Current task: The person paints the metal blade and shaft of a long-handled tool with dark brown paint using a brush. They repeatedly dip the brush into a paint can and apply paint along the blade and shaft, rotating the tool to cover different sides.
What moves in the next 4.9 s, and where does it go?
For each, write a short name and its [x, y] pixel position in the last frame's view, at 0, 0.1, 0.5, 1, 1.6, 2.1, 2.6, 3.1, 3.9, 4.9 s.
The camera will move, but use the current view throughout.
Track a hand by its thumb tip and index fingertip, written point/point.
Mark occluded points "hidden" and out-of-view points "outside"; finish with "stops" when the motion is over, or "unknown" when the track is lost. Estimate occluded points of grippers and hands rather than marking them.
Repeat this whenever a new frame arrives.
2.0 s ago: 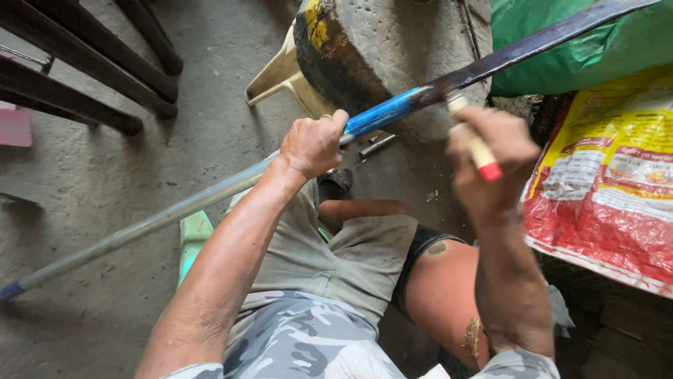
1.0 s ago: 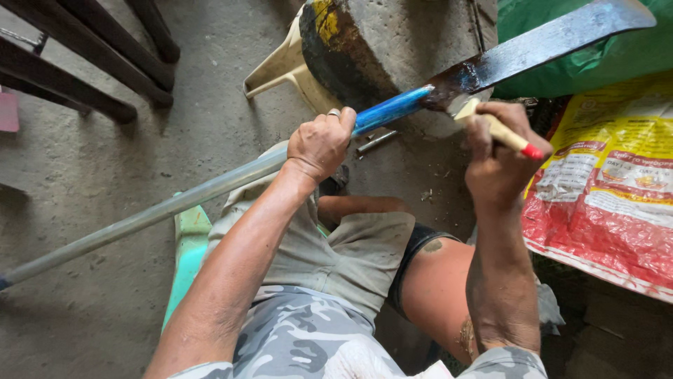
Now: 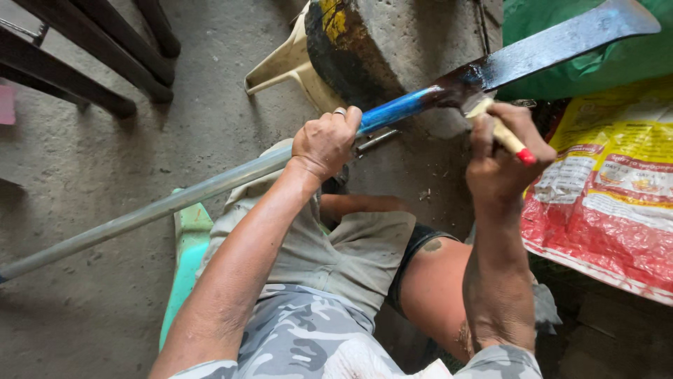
long-handled metal blade tool: [375, 117] [377, 117] [375, 116] [374, 119] [371, 123] [368, 126] stops
red-tipped paintbrush: [496, 127] [498, 132] [485, 148] [454, 153] [442, 156] [573, 116] [571, 116] [656, 81] [639, 87] [655, 94]
left hand: [347, 130]/[349, 123] [347, 128]/[350, 123] [345, 130]/[347, 124] [343, 136]/[348, 123] [342, 143]/[350, 130] stops
right hand: [489, 117]/[490, 112] [485, 114]/[491, 115] [475, 130]/[483, 124] [442, 150]/[452, 137] [440, 162]/[446, 149] [557, 113]/[565, 101] [565, 111]/[560, 106] [651, 83]/[657, 70] [621, 92]/[632, 75] [661, 88]/[651, 80]

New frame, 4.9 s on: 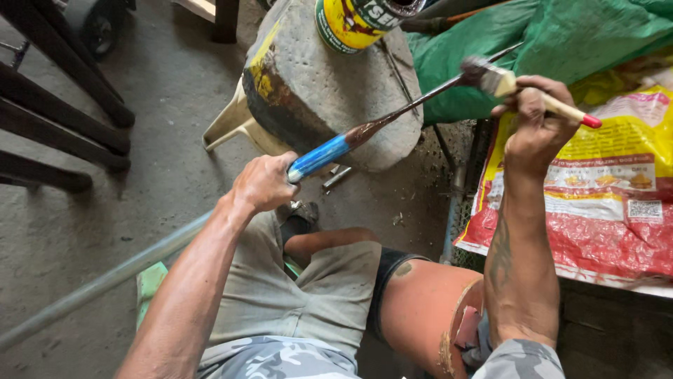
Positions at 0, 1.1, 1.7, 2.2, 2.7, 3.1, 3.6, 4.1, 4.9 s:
red-tipped paintbrush: [530, 93] [470, 125] [453, 129] [546, 76] [536, 70] [580, 52] [438, 129] [435, 139] [427, 164]
left hand: [293, 184]/[297, 169] [294, 183]/[296, 171] [293, 188]/[299, 175] [293, 190]/[302, 182] [293, 188]/[303, 176] [294, 189]/[302, 180] [294, 187]/[299, 180] stops
right hand: [532, 87]/[524, 82] [476, 119]/[463, 112] [445, 139]/[448, 125] [543, 70]/[538, 57] [531, 67]/[525, 61] [573, 36]/[569, 32] [429, 129]/[431, 115] [428, 148]/[425, 143] [425, 168]/[426, 156]

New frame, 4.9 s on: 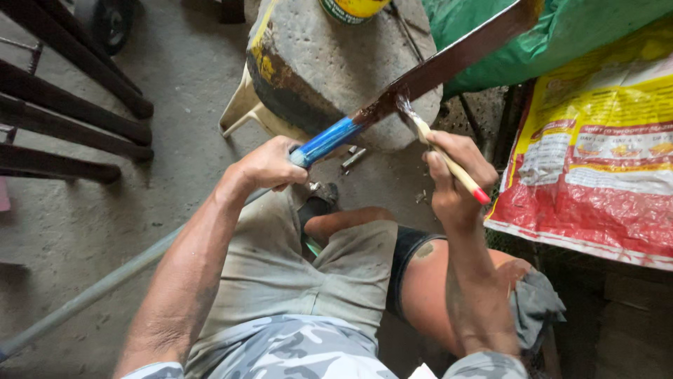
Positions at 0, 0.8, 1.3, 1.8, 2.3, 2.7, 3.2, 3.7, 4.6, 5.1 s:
long-handled metal blade tool: [319, 145] [321, 147] [318, 155] [321, 155] [325, 153] [321, 154] [330, 142] [336, 142] [335, 140] [282, 173]
red-tipped paintbrush: [440, 151] [467, 158] [541, 61] outside outside outside outside outside outside [527, 77]
left hand: [303, 180]/[305, 175] [314, 160]/[299, 154] [303, 164]/[300, 159] [310, 164]/[304, 153] [328, 160]/[309, 136] [339, 165]/[307, 124] [325, 133]/[295, 100] [334, 133]/[311, 101] [331, 133]/[312, 100] [365, 142]/[346, 98]
right hand: [437, 155]/[439, 141] [473, 163]/[467, 146] [547, 57]/[538, 46] outside outside outside outside outside outside [525, 90]/[526, 59]

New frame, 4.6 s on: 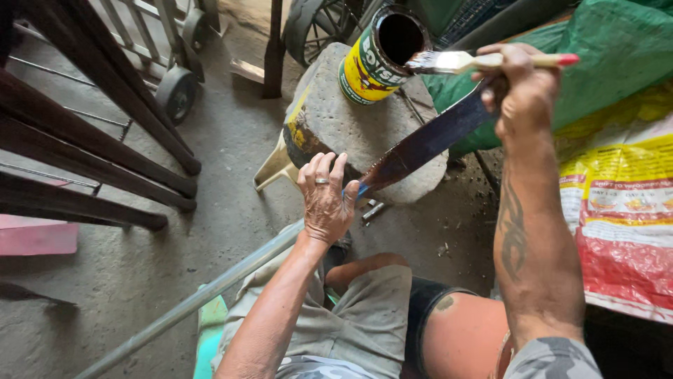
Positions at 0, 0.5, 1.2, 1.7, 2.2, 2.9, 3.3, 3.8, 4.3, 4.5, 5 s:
long-handled metal blade tool: [361, 189] [315, 217] [319, 209] [361, 206] [368, 198] [369, 197] [356, 205] [361, 200] [356, 205] [358, 202] [352, 203]
red-tipped paintbrush: [491, 61] [527, 143] [529, 140] [509, 181] [478, 183] [449, 191] [498, 155] [486, 166] [499, 152] [489, 155] [495, 142]
left hand: [357, 183]/[342, 156] [388, 193]/[372, 156] [397, 190]/[392, 151] [373, 229]/[361, 190] [382, 223]/[368, 186] [379, 218]/[364, 183] [371, 209]/[355, 177] [376, 214]/[358, 178] [371, 216]/[354, 181] [372, 208]/[358, 174] [365, 211]/[353, 176]
right hand: [511, 47]/[491, 54] [526, 153]/[525, 129] [520, 147]/[523, 134] [502, 184]/[501, 173] [464, 195]/[471, 177] [445, 198]/[446, 186] [487, 172]/[491, 154] [480, 171]/[484, 153] [486, 163]/[492, 145] [481, 164]/[488, 146] [480, 143]/[489, 126]

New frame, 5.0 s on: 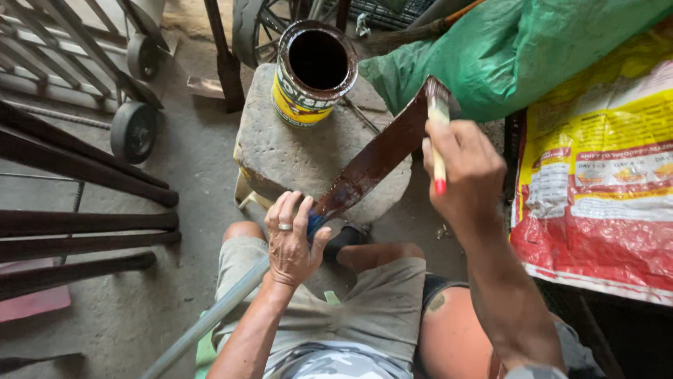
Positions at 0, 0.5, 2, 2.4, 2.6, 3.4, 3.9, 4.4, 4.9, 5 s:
long-handled metal blade tool: [313, 222] [314, 221] [330, 225] [327, 233] [314, 243] [304, 239] stops
red-tipped paintbrush: [437, 137] [427, 144] [415, 238] [436, 192] [377, 249] [365, 256] [416, 201] [440, 174] [446, 159] [452, 167]
left hand: [329, 226]/[308, 196] [328, 226]/[308, 196] [338, 243]/[342, 235] [322, 251]/[318, 234] [331, 258]/[301, 224] [308, 250]/[291, 222] [306, 247]/[294, 222] [301, 246]/[290, 222] [303, 246]/[291, 227] [304, 246]/[291, 227]
right hand: [423, 140]/[427, 122] [416, 155]/[421, 138] [404, 237]/[402, 230] [428, 208]/[425, 198] [373, 258]/[374, 242] [359, 257]/[357, 242] [399, 209]/[396, 200] [434, 173]/[429, 164] [444, 166]/[445, 151] [450, 164]/[449, 150]

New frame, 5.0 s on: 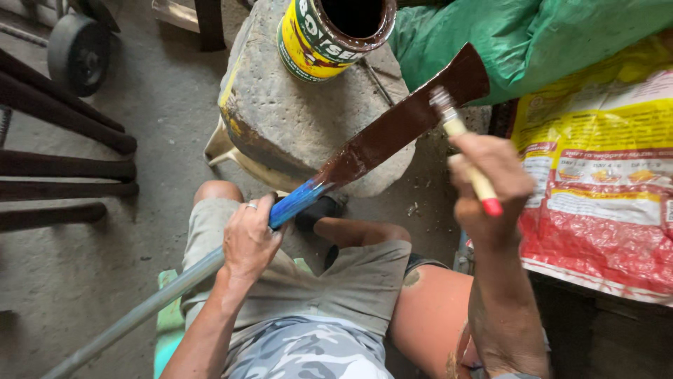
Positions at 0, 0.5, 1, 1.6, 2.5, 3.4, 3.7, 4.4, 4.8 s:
long-handled metal blade tool: [288, 206] [291, 208] [292, 204] [292, 206] [292, 204] [290, 204] [288, 205] [295, 201] [302, 204]
red-tipped paintbrush: [466, 149] [485, 118] [490, 124] [499, 138] [448, 197] [453, 183] [512, 166] [409, 229] [401, 223]
left hand: [287, 218]/[275, 196] [293, 219]/[279, 204] [290, 216]/[279, 200] [288, 217]/[280, 197] [289, 214]/[280, 195] [288, 215]/[283, 209] [287, 224]/[285, 217] [293, 227]/[290, 217] [295, 218]/[291, 209]
right hand: [463, 146]/[466, 131] [469, 127]/[468, 109] [476, 141]/[478, 125] [487, 139]/[490, 122] [445, 193]/[449, 177] [451, 184]/[451, 172] [502, 166]/[509, 152] [405, 232]/[401, 217] [398, 226]/[402, 212]

